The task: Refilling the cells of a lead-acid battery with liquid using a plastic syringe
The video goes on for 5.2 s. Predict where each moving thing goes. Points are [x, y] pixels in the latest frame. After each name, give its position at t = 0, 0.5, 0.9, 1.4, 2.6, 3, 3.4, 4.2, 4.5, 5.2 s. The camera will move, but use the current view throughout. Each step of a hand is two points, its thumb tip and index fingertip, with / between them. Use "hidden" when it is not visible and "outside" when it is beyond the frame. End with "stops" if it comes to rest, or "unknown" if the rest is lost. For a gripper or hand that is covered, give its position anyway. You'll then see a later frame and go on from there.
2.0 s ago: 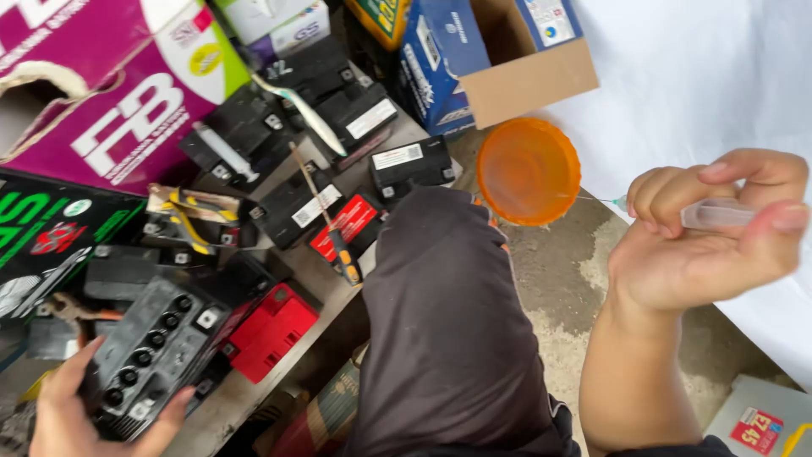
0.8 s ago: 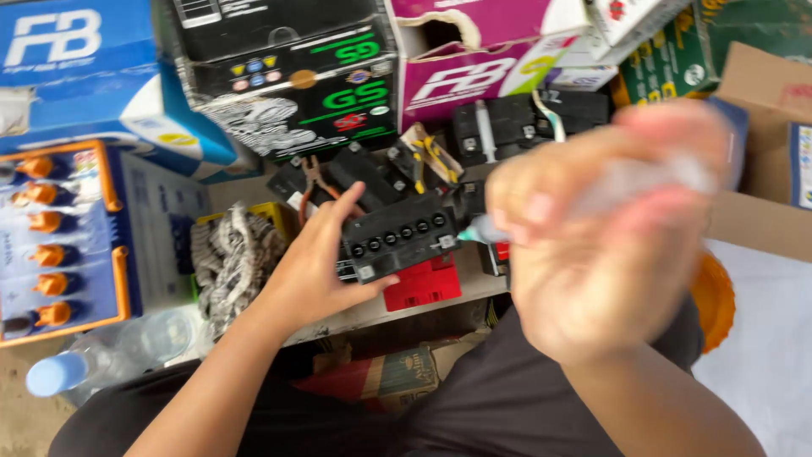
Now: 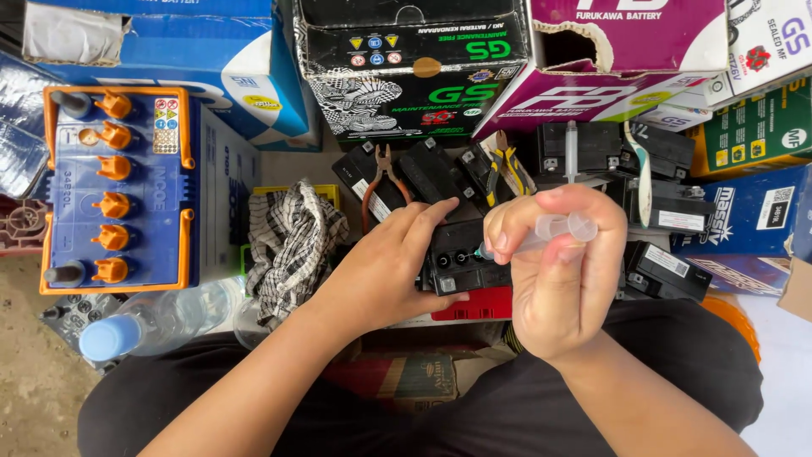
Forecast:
clear plastic syringe with green needle hub: [533, 237] [501, 257] [500, 265] [497, 289] [491, 229] [490, 226] [490, 223] [494, 222] stops
right hand: [569, 245]/[549, 201] [505, 267]/[499, 230] [503, 277]/[492, 244] [488, 306]/[478, 283] [512, 230]/[490, 216] [513, 223]/[489, 213] [516, 217]/[489, 209] [520, 214]/[492, 208] [524, 210]/[493, 208] [534, 214]/[493, 213]

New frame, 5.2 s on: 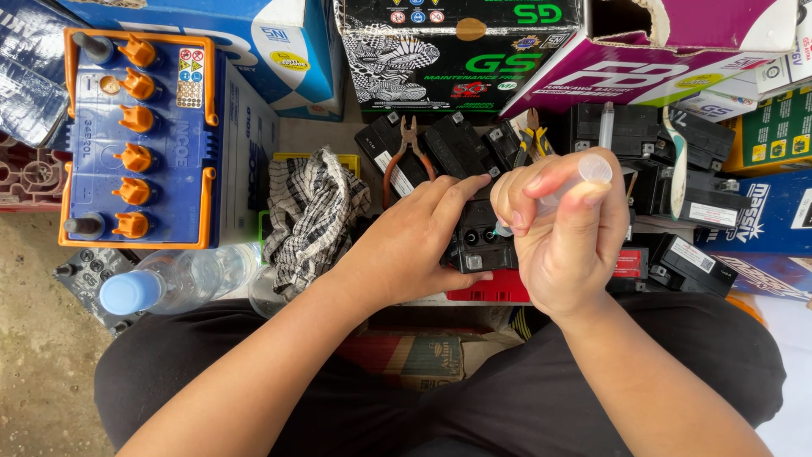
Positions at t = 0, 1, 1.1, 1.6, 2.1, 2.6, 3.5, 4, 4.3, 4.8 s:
clear plastic syringe with green needle hub: [551, 198] [570, 207] [571, 208] [608, 215] [727, 363] outside outside [675, 183] [672, 210] [626, 220]
small black battery with six open cells: [505, 235] [504, 234] [505, 234] [505, 233] [481, 232] [421, 200] [470, 224] [496, 230] [505, 237] [505, 240]
left hand: [468, 279]/[484, 176] [469, 278]/[485, 177] [468, 279]/[485, 177] [470, 278]/[485, 177] [458, 273]/[466, 177] [409, 248]/[417, 159] [457, 267]/[453, 175] [470, 276]/[469, 194] [469, 277]/[472, 203] [462, 278]/[474, 205]
right hand: [593, 189]/[542, 188] [625, 206]/[555, 204] [629, 210]/[553, 208] [686, 225]/[588, 213] [686, 420]/[671, 318] outside outside [758, 155]/[740, 75] [753, 206]/[751, 140] [680, 225]/[679, 171]

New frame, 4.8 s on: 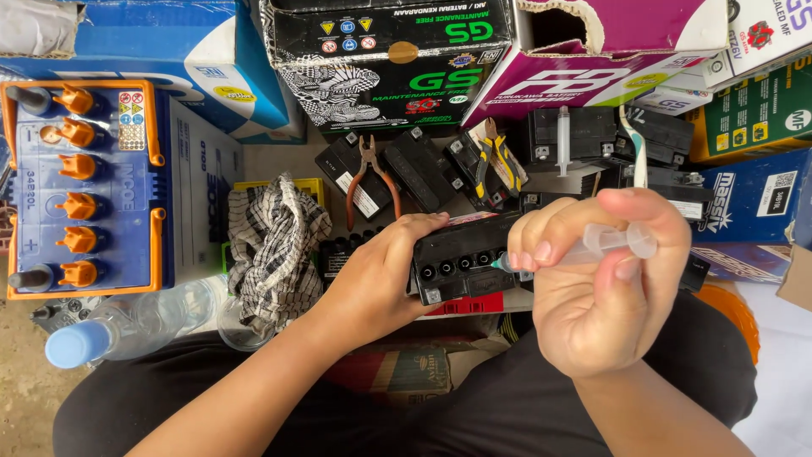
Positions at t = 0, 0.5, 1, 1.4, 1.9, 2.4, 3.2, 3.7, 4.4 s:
clear plastic syringe with green needle hub: [574, 251] [531, 269] [593, 292] [546, 278] [514, 262] [514, 241] [521, 223] [607, 239] [531, 254]
right hand: [625, 255]/[622, 199] [552, 285]/[548, 241] [658, 325]/[674, 269] [590, 304]/[600, 258] [541, 282]/[549, 218] [553, 249]/[529, 215] [587, 212]/[531, 204] [697, 259]/[628, 217] [574, 270]/[534, 241]

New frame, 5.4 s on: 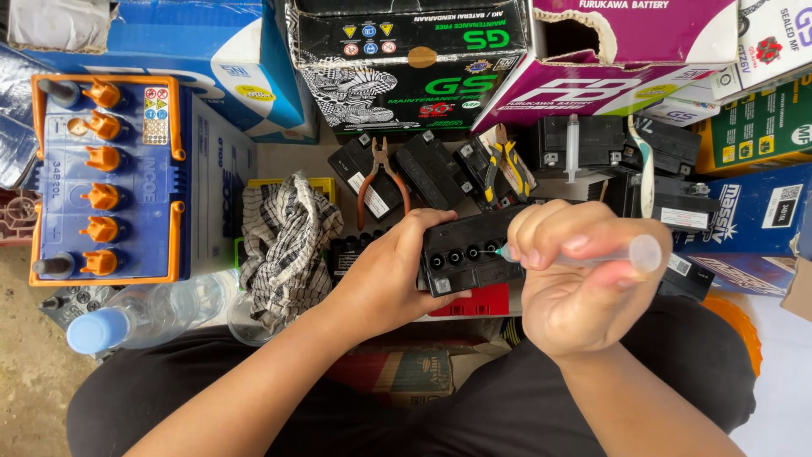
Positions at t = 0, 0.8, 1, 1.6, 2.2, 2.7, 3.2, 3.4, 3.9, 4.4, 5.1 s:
clear plastic syringe with green needle hub: [577, 254] [531, 237] [562, 246] [549, 250] [539, 262] [518, 257] [518, 248] [513, 248] [509, 243] [509, 237] [518, 230]
right hand: [631, 276]/[590, 244] [562, 238]/[533, 223] [612, 262]/[575, 233] [589, 264]/[550, 238] [573, 285]/[547, 255] [554, 269]/[506, 254] [561, 246]/[507, 238] [553, 245]/[502, 240] [545, 237]/[494, 235] [546, 228]/[496, 228] [558, 218]/[500, 226]

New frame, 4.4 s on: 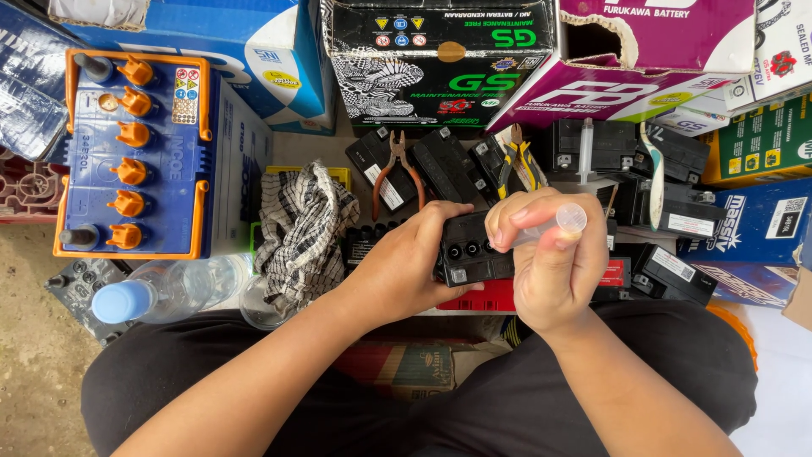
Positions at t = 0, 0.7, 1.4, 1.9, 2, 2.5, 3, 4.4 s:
clear plastic syringe with green needle hub: [533, 231] [543, 224] [586, 234] [625, 256] [611, 255] [607, 258] [602, 267] [542, 233]
right hand: [572, 223]/[520, 222] [585, 213]/[524, 220] [652, 244]/[595, 214] [758, 279]/[631, 267] [734, 280]/[613, 264] [701, 261]/[612, 266] [665, 269]/[625, 252] [563, 240]/[547, 190]

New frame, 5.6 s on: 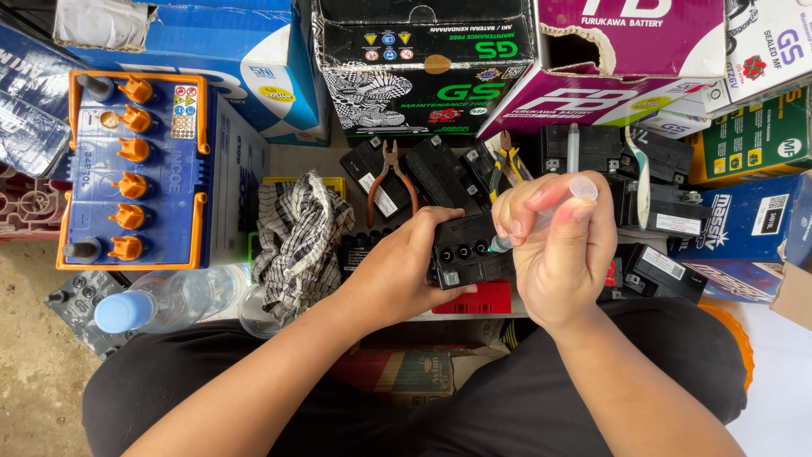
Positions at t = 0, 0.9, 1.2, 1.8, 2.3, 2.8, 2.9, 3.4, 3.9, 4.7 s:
clear plastic syringe with green needle hub: [540, 217] [543, 219] [546, 217] [551, 226] [632, 253] outside outside outside outside [577, 204]
small black battery with six open cells: [491, 246] [492, 246] [491, 246] [491, 245] [490, 246] [425, 232] [417, 222] [413, 219] [441, 235] [480, 248]
left hand: [461, 289]/[453, 217] [461, 289]/[453, 217] [461, 289]/[452, 218] [461, 288]/[452, 218] [468, 291]/[456, 214] [426, 271]/[409, 200] [413, 272]/[397, 201] [412, 262]/[402, 190] [444, 275]/[420, 203] [458, 292]/[450, 214]
right hand: [584, 201]/[535, 208] [590, 204]/[532, 216] [595, 203]/[536, 217] [602, 217]/[536, 232] [723, 303]/[613, 255] outside/[795, 385] outside/[810, 421] [787, 435]/outside outside [611, 203]/[609, 147]

